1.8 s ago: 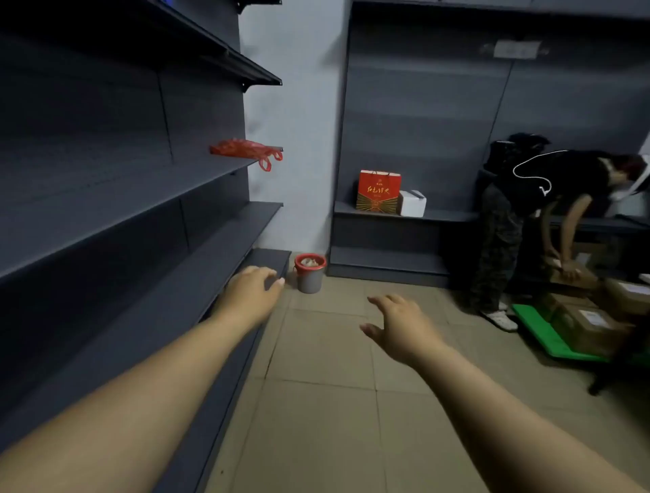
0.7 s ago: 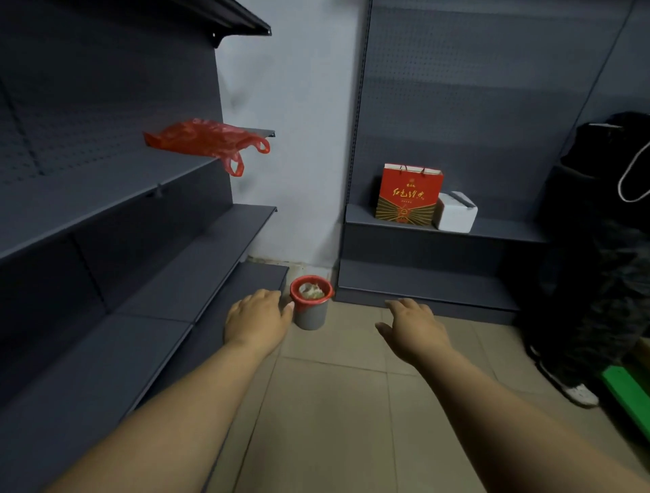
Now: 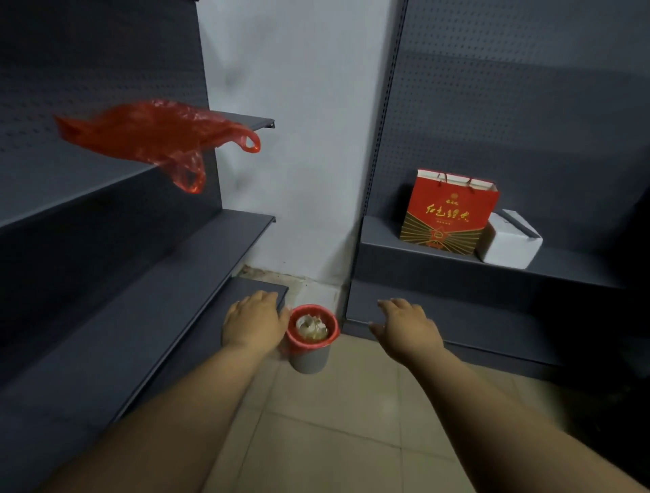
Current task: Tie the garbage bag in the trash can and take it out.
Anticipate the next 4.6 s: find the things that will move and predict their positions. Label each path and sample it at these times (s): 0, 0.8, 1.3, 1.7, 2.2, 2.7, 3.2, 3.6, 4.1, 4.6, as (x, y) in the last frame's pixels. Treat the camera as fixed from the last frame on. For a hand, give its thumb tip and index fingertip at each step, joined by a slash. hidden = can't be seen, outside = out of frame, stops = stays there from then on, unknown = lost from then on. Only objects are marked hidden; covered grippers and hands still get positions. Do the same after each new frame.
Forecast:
left hand: (288, 302)/(275, 292) (299, 235)/(290, 241) (300, 279)/(296, 296) (297, 311)/(289, 322) (281, 327)/(279, 340) (281, 324)/(288, 336) (273, 323)/(285, 330) (275, 315)/(288, 319) (279, 304)/(288, 304) (287, 304)/(289, 300)
right hand: (368, 318)/(380, 295) (350, 232)/(350, 227) (342, 264)/(341, 262) (340, 299)/(340, 303) (337, 315)/(331, 325) (337, 307)/(332, 312) (335, 310)/(333, 306) (332, 301)/(329, 296) (323, 297)/(322, 291) (324, 290)/(328, 291)

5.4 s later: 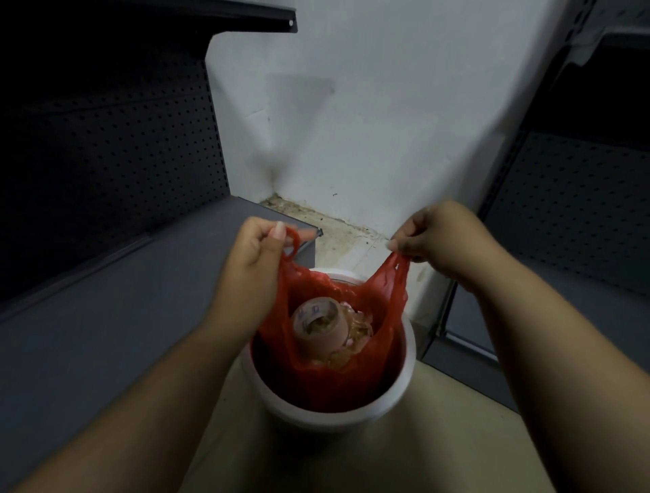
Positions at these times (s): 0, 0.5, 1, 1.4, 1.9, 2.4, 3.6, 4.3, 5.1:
red garbage bag with trash: (330, 341) (341, 351) (337, 349) (338, 353) (332, 351) (328, 358) (328, 356) (329, 359) (325, 363)
left hand: (283, 224)/(297, 239) (332, 242)/(376, 256) (307, 239)/(358, 309) (318, 234)/(354, 302) (342, 262)/(353, 287) (327, 280)/(328, 270) (283, 295)/(274, 305) (308, 294)/(315, 296) (282, 281)/(292, 309)
right hand: (383, 244)/(392, 251) (342, 242)/(346, 244) (348, 264)/(362, 258) (341, 289)/(341, 284) (360, 254)/(364, 260) (327, 317)/(319, 311) (414, 318)/(426, 330) (350, 320)/(357, 316) (393, 270)/(380, 306)

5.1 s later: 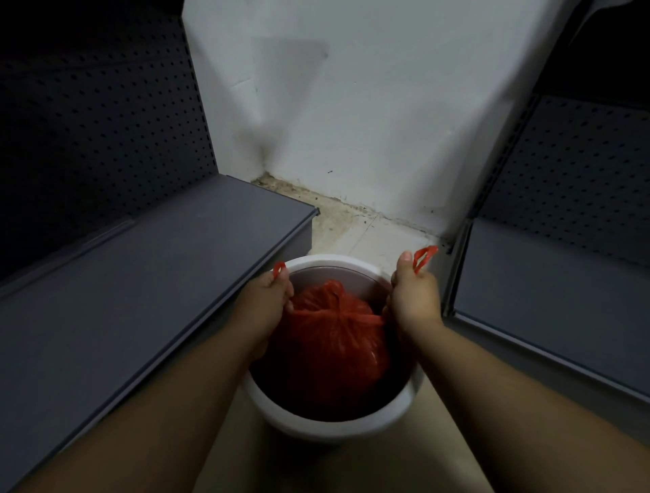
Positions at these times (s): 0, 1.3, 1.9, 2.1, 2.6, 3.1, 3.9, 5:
red garbage bag with trash: (333, 351) (339, 357) (331, 364) (331, 367) (328, 367) (319, 368) (318, 362) (312, 352)
left hand: (283, 264)/(295, 293) (358, 305)/(360, 303) (332, 298)/(331, 296) (334, 304)/(341, 310) (332, 303)/(334, 329) (324, 305)/(328, 326) (315, 295)/(313, 305) (267, 288)/(265, 267)
right hand: (403, 248)/(390, 287) (358, 268)/(367, 283) (325, 320)/(328, 323) (332, 318)/(338, 325) (335, 321)/(341, 323) (319, 319)/(319, 309) (329, 334)/(335, 321) (327, 317)/(329, 312)

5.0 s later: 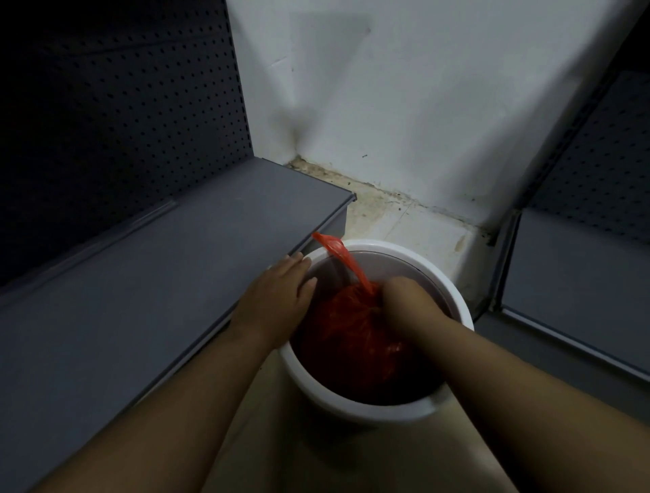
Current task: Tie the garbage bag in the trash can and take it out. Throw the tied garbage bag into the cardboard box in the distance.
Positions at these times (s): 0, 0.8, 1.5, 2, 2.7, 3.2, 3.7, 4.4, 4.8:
red garbage bag with trash: (353, 341) (511, 116) hidden hidden hidden hidden hidden hidden hidden
left hand: (313, 274)/(309, 252) outside unknown
right hand: (371, 306)/(371, 301) outside unknown

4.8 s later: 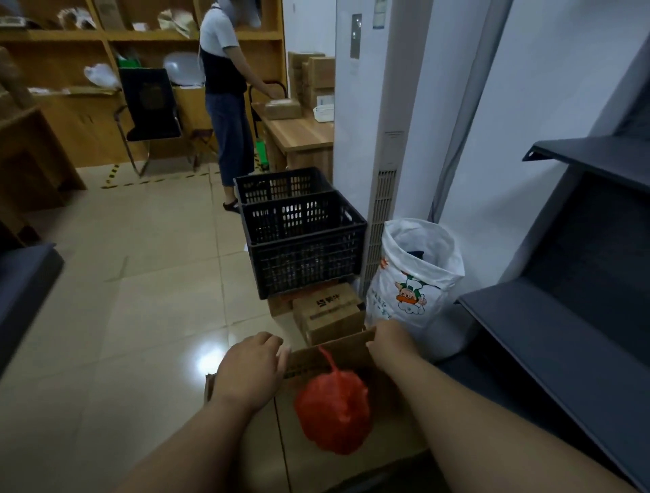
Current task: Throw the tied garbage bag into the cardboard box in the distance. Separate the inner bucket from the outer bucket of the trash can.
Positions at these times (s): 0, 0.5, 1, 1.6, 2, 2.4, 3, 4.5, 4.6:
left hand: (289, 341)/(284, 340) (410, 315)/(400, 318) outside unknown
right hand: (369, 340)/(372, 335) (479, 345)/(485, 332) outside unknown

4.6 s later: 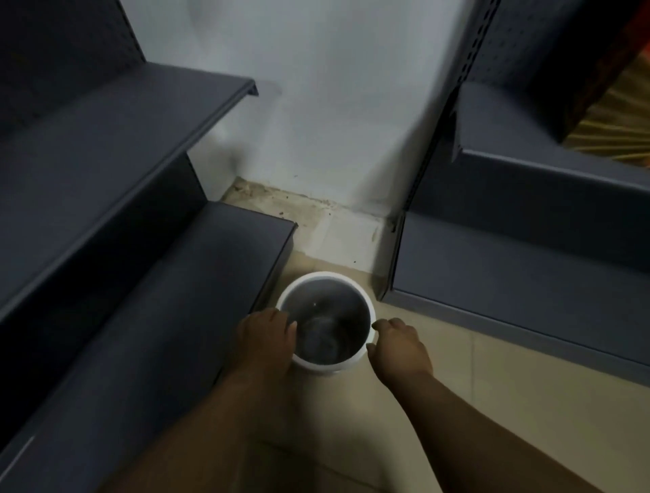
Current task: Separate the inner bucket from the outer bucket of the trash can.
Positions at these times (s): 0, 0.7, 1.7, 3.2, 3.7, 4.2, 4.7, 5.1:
white trash can rim ring: (325, 321) (325, 324) (326, 326) (441, 354) (407, 363) (398, 363) stops
left hand: (295, 317)/(288, 328) (290, 324)/(283, 313) (278, 326)/(280, 319) (359, 313)/(352, 299) (345, 318)/(335, 301) (342, 317)/(333, 301) (346, 276)/(335, 258) outside
right hand: (369, 341)/(373, 323) (363, 322)/(368, 307) (373, 324)/(370, 313) (464, 322)/(464, 318) (439, 339)/(438, 338) (423, 332)/(427, 324) (411, 270)/(418, 257) outside

